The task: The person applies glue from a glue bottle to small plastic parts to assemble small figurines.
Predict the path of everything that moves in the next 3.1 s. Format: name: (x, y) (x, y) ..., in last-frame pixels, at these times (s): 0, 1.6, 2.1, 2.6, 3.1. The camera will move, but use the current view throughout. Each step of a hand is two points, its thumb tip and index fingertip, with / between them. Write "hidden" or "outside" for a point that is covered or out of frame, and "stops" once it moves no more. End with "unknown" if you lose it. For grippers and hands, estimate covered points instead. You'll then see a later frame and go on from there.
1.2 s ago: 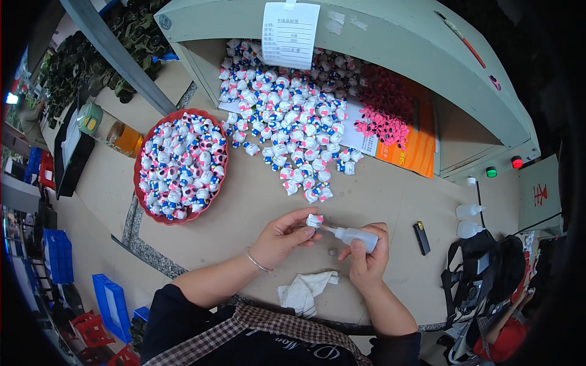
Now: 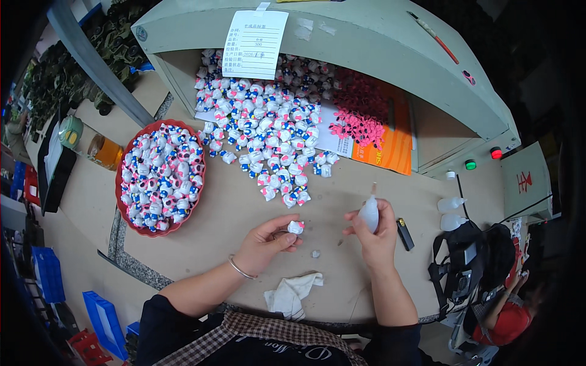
translucent plastic glue bottle: (369, 214) (331, 236) (327, 241) (328, 240) (336, 232)
small white cat figurine: (296, 228) (302, 234) (300, 234) (302, 236) (187, 173)
left hand: (292, 238)/(297, 216) (296, 244)/(302, 224) (295, 242)/(302, 224) (295, 243)/(304, 225) (183, 182)/(196, 171)
right hand: (357, 212)/(363, 203) (310, 236)/(315, 233) (305, 242)/(308, 233) (306, 243)/(309, 236) (321, 236)/(324, 221)

